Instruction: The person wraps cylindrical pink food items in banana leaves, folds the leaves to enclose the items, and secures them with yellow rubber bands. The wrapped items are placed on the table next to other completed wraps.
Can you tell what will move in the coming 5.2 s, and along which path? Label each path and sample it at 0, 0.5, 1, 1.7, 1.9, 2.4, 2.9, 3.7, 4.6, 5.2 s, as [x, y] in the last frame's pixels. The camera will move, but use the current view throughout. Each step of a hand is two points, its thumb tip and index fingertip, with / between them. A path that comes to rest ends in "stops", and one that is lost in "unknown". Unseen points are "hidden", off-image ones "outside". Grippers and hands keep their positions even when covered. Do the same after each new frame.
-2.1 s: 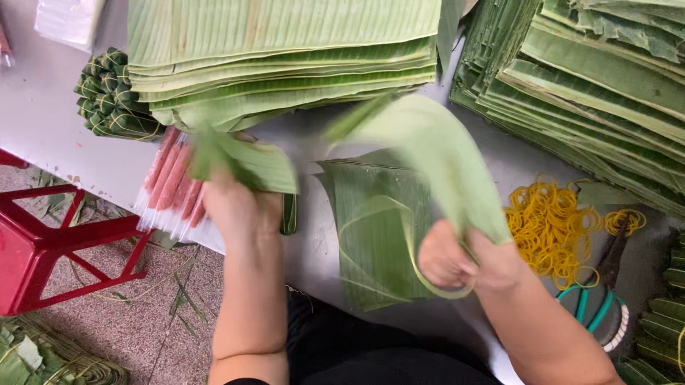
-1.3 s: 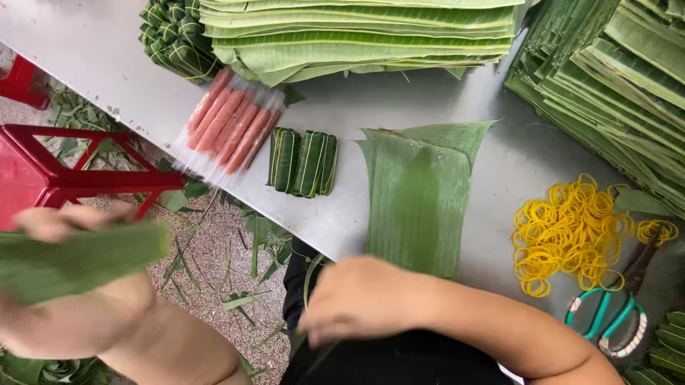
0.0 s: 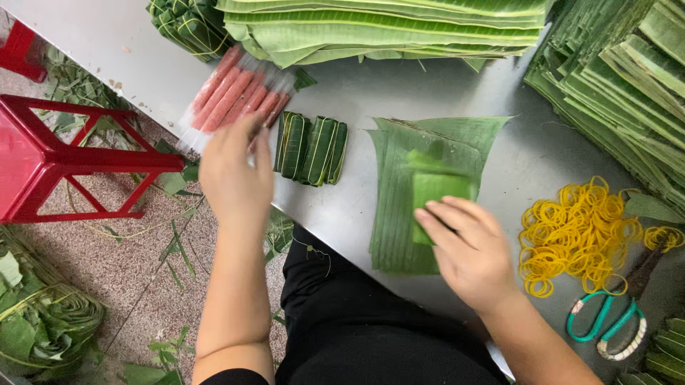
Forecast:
banana leaf strip: [439, 198] [429, 204] [431, 202] [432, 200] [432, 200] [431, 201] [424, 188] hidden hidden hidden
pink sausage in plastic: hidden [235, 137] [405, 222] [424, 214] [426, 214] [415, 200] [405, 186] hidden hidden hidden
dark banana leaf wrapper: [423, 198] [423, 198] [423, 198] [423, 198] [423, 198] [423, 198] [428, 197] [430, 204] [434, 185] [446, 151]
left hand: [275, 138]/[271, 124] [255, 131]/[238, 122] [387, 213]/[405, 211] [414, 226]/[403, 215] [410, 248]/[413, 225] [415, 224]/[417, 204] [396, 267]/[411, 251] [413, 220]/[409, 205] [420, 210]/[424, 193] [430, 166]/[442, 130]
right hand: [437, 241]/[420, 217] [407, 249]/[404, 220] [451, 233]/[436, 235] [435, 230]/[444, 219] [442, 251]/[439, 223] [438, 225]/[442, 204] [443, 210]/[439, 190] [439, 228]/[443, 210] [438, 212]/[440, 189] [445, 171]/[453, 139]

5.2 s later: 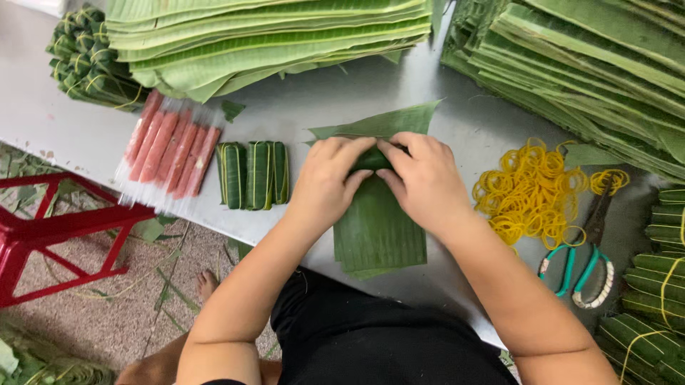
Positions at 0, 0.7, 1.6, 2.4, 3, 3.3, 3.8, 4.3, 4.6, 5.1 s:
dark banana leaf wrapper: [375, 157] [414, 102] [436, 128] [431, 162] [428, 187] [399, 216] [421, 238] [384, 232] [379, 242] [344, 200]
yellow rubber band: hidden hidden hidden hidden hidden hidden hidden hidden [405, 195] [352, 227]
left hand: [368, 173]/[368, 138] [422, 127]/[421, 80] [425, 183]/[429, 86] [438, 147]/[452, 165] [416, 226]/[425, 135] [385, 237]/[394, 194] [422, 269]/[402, 201] [395, 275]/[368, 188] [373, 298]/[389, 194] [366, 245]/[326, 167]
right hand: [383, 174]/[381, 142] [415, 154]/[425, 104] [434, 167]/[434, 118] [452, 146]/[456, 133] [445, 149]/[423, 142] [407, 202]/[395, 194] [432, 198]/[415, 196] [534, 169]/[541, 172] [419, 217]/[420, 210] [388, 268]/[388, 263]

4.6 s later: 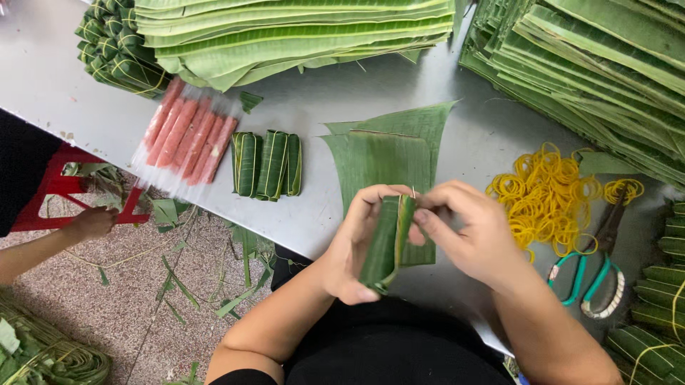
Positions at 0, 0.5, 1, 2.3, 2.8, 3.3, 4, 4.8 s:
dark banana leaf wrapper: [387, 242] [352, 198] [318, 182] [346, 293] [216, 182] hidden hidden hidden
yellow rubber band: [413, 197] [360, 226] [358, 225] [353, 290] hidden hidden hidden hidden
large pale banana leaves: hidden hidden hidden hidden hidden hidden [298, 45] [319, 23]
left hand: [379, 296]/[399, 195] [374, 244]/[337, 166] [329, 217]/[344, 153] [335, 337]/[361, 238] [227, 218]/[212, 173] [214, 188]/[193, 151] [203, 86]/[180, 58] [179, 86]/[207, 61]
right hand: [426, 219]/[428, 213] [394, 268]/[394, 263] [400, 284]/[396, 269] [393, 238]/[383, 245] unknown

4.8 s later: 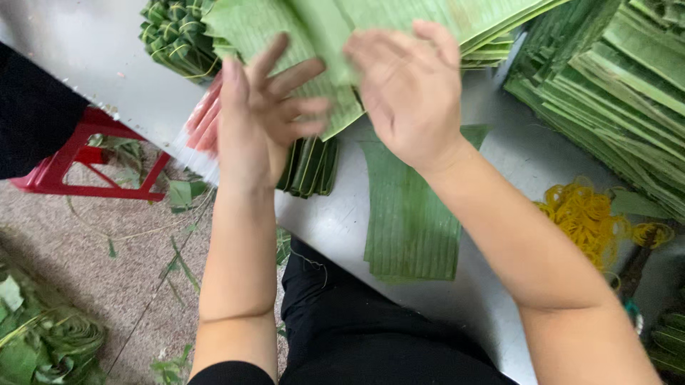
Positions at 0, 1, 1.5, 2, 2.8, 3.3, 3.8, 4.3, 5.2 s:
banana leaf strip: [332, 43] [120, 124] [400, 210] [434, 209] [393, 260] [415, 252] [418, 198] [421, 207] [423, 210]
large pale banana leaves: [407, 27] [399, 30] [371, 63] stops
pink sausage in plastic: hidden hidden hidden hidden hidden hidden [220, 93] [390, 221] [419, 231]
left hand: [254, 66]/[279, 46] [230, 180]/[240, 162] [378, 212]/[394, 204] [417, 222]/[385, 158] [397, 231]/[410, 224] [400, 258]/[401, 242] [232, 116]/[220, 101] [368, 208]/[386, 204] [412, 257]/[415, 234]
right hand: [366, 79]/[359, 60] [342, 155]/[328, 92] [408, 204]/[405, 188] [445, 203]/[428, 185] [402, 290]/[397, 243] [421, 254]/[414, 237] [405, 248]/[388, 223] [428, 245]/[418, 237] [440, 262]/[430, 235]

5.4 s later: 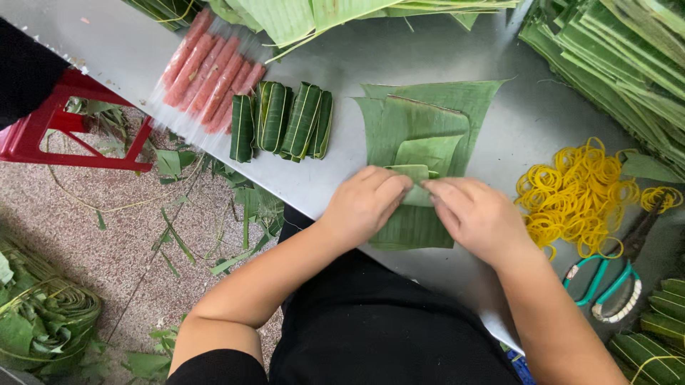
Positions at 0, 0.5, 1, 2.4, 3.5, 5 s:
banana leaf strip: [420, 176] [418, 168] [414, 190] hidden hidden hidden
pink sausage in plastic: [407, 202] [397, 199] [387, 196] hidden hidden hidden
dark banana leaf wrapper: [421, 171] [421, 171] [420, 177] [409, 169] [386, 192] [425, 237]
left hand: [406, 198]/[410, 183] [402, 191]/[404, 173] [394, 250]/[405, 230] [402, 193]/[399, 172] [401, 202]/[399, 178] [414, 250]/[434, 200]
right hand: [430, 204]/[426, 187] [425, 194]/[422, 180] [424, 217]/[418, 194] [420, 189]/[417, 167] [410, 218]/[412, 174] [414, 248]/[407, 240]

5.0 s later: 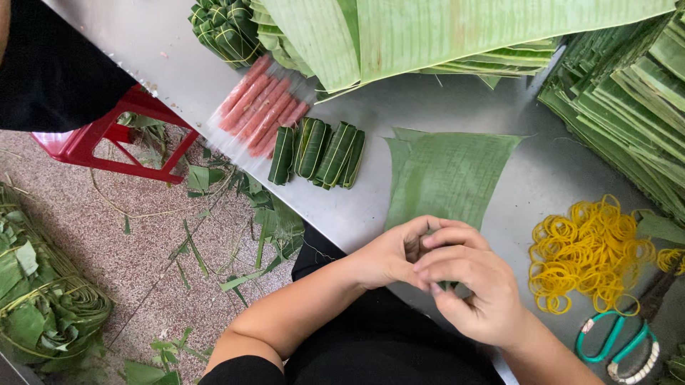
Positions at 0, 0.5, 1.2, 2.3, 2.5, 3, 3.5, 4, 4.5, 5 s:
dark banana leaf wrapper: [444, 273] [435, 234] [451, 284] [443, 260] [428, 259] [432, 231] [404, 219] [442, 244] [428, 287] [281, 148]
yellow rubber band: hidden hidden hidden [482, 242] [459, 236] [417, 233] [432, 248] [432, 250] [437, 291] hidden
left hand: [431, 284]/[452, 238] [430, 276]/[439, 214] [437, 312]/[460, 248] [427, 304]/[448, 213] [406, 306]/[443, 221] [414, 272]/[428, 193] [425, 257]/[390, 175] [451, 282]/[439, 199] [410, 335]/[456, 246] [298, 183]/[269, 117]
right hand: [433, 282]/[428, 273] [450, 267]/[455, 236] [463, 258]/[455, 251] [474, 256]/[476, 244] [462, 249]/[454, 246] [428, 283]/[434, 283] [512, 297]/[459, 277] [445, 282]/[427, 245] [463, 258]/[441, 256] [432, 144]/[415, 149]

